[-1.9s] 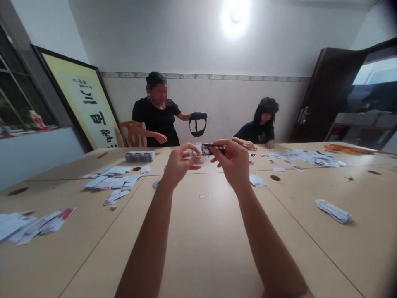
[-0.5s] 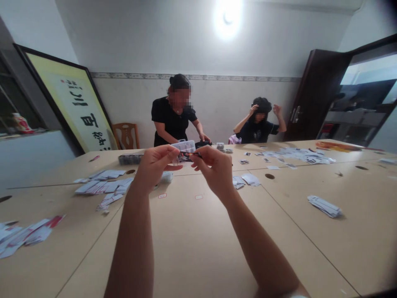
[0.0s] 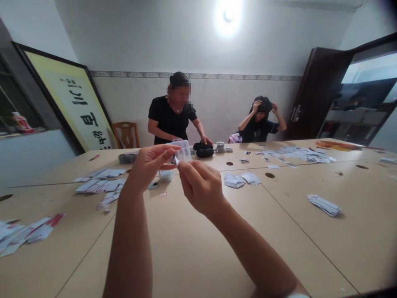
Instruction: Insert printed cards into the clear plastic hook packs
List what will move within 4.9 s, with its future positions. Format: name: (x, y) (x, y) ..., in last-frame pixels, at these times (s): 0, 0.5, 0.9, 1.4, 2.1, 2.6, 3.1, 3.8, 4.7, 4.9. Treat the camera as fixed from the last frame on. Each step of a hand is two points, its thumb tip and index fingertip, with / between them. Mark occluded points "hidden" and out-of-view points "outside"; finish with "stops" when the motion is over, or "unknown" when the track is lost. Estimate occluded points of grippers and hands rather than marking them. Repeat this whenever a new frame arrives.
clear plastic hook pack: (179, 152) (185, 155) (194, 156) (194, 156) (193, 155) (194, 155) (196, 154) (198, 152) (195, 153) (195, 154)
black printed card: (177, 161) (177, 165) (198, 151) (197, 151) (198, 152) (198, 152) (199, 152) (201, 151) (197, 152) (196, 153)
left hand: (178, 149)/(181, 150) (188, 160)/(184, 142) (199, 163)/(188, 150) (199, 162)/(189, 149) (198, 161)/(188, 149) (201, 163)/(190, 149) (203, 164)/(191, 150) (198, 155)/(195, 151) (196, 158)/(190, 151) (203, 158)/(189, 150)
right hand: (184, 166)/(177, 170) (180, 163)/(181, 164) (198, 148)/(202, 151) (198, 149)/(201, 153) (198, 149)/(201, 153) (198, 149)/(202, 153) (201, 150)/(202, 154) (199, 152)/(200, 157) (196, 154)/(197, 160) (197, 154)/(197, 160)

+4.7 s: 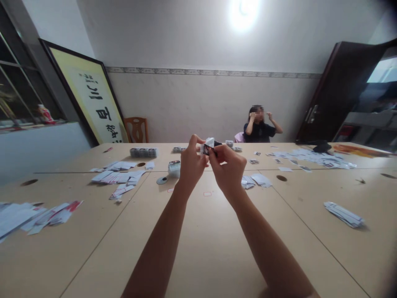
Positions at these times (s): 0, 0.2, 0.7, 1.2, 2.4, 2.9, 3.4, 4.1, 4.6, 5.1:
clear plastic hook pack: (208, 149) (209, 150) (211, 152) (212, 157) (213, 155) (213, 154) (214, 152) (216, 154) (213, 155) (213, 157)
black printed card: (212, 148) (211, 149) (214, 151) (222, 147) (219, 148) (218, 149) (218, 151) (246, 139) (219, 150) (221, 150)
left hand: (209, 155)/(204, 147) (217, 155)/(203, 146) (219, 159)/(207, 147) (217, 161)/(207, 147) (214, 146)/(208, 146) (222, 165)/(207, 146) (218, 158)/(209, 148) (221, 157)/(207, 146) (220, 161)/(208, 146) (212, 146)/(210, 146)
right hand: (211, 150)/(211, 157) (212, 150)/(211, 156) (216, 150)/(214, 155) (225, 146)/(227, 150) (217, 146)/(221, 148) (218, 147)/(222, 152) (218, 150)/(219, 157) (246, 138)/(250, 141) (220, 147)/(225, 150) (221, 148)/(226, 151)

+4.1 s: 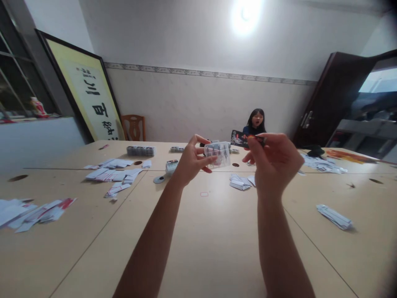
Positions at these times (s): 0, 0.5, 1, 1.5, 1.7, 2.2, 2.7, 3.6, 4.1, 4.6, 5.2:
clear plastic hook pack: (216, 154) (214, 155) (214, 157) (215, 157) (215, 157) (215, 154) (216, 152) (214, 149) (213, 149) (216, 148) (206, 147)
black printed card: (247, 140) (220, 150) (222, 150) (222, 149) (223, 149) (223, 149) (221, 151) (218, 150) (218, 150) (224, 148) (237, 141)
left hand: (221, 158)/(208, 146) (221, 160)/(209, 146) (214, 146)/(211, 146) (214, 146)/(211, 147) (216, 145)/(212, 146) (225, 159)/(211, 146) (220, 160)/(212, 148) (219, 155)/(209, 145) (220, 157)/(208, 144) (210, 157)/(212, 146) (211, 151)/(197, 139)
right hand: (247, 139)/(251, 142) (222, 148)/(226, 151) (223, 148)/(228, 151) (223, 147)/(228, 151) (222, 147)/(226, 150) (222, 148)/(227, 153) (222, 150)/(223, 156) (220, 152)/(217, 157) (221, 152)/(218, 154) (224, 145)/(228, 150) (238, 139)/(241, 144)

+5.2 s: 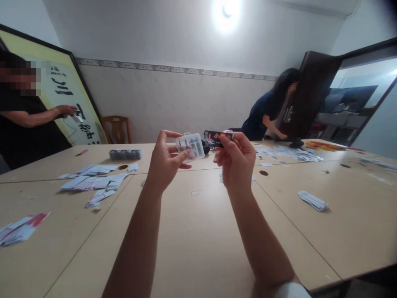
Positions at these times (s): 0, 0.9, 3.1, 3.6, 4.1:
clear plastic hook pack: (190, 147) (198, 152) (200, 160) stops
black printed card: (218, 139) (219, 135) (200, 145) stops
left hand: (194, 151)/(180, 139) (201, 155)/(190, 141) unknown
right hand: (219, 137)/(223, 142) (217, 136)/(224, 138) (198, 147)/(204, 145) stops

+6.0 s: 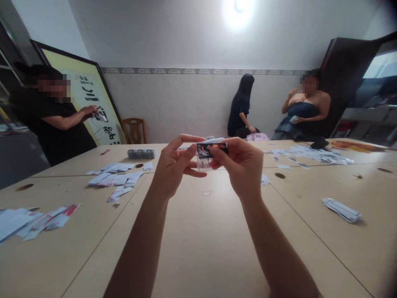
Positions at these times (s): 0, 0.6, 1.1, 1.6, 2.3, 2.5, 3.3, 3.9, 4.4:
left hand: (201, 145)/(202, 142) (198, 143)/(201, 142) (199, 143)/(202, 142) (198, 142)/(201, 143) (199, 143)/(202, 143) (202, 145)/(201, 144) (211, 153)/(204, 145) (217, 165)/(206, 145) (214, 158)/(203, 146)

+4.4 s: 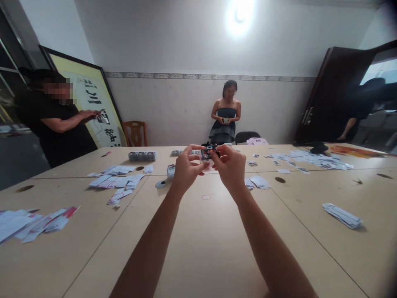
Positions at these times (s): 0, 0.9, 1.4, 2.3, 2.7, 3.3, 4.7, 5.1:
clear plastic hook pack: (205, 157) (204, 156) (203, 154) (196, 153) (194, 155) (182, 151) (194, 157) (194, 159)
black printed card: (210, 154) (207, 156) (211, 151) (268, 133) (257, 146) (239, 163) (218, 147) (228, 147)
left hand: (215, 162)/(205, 150) (211, 160)/(201, 150) (207, 160)/(196, 148) (200, 158)/(191, 144) (197, 159)/(190, 147) (186, 155)/(177, 144) (193, 155)/(190, 149) (193, 156)/(191, 150)
right hand: (211, 151)/(213, 155) (207, 158)/(203, 162) (212, 149)/(216, 153) (265, 132)/(270, 137) (248, 149)/(255, 148) (233, 160)/(236, 159) (221, 142)/(225, 146) (223, 145)/(227, 148)

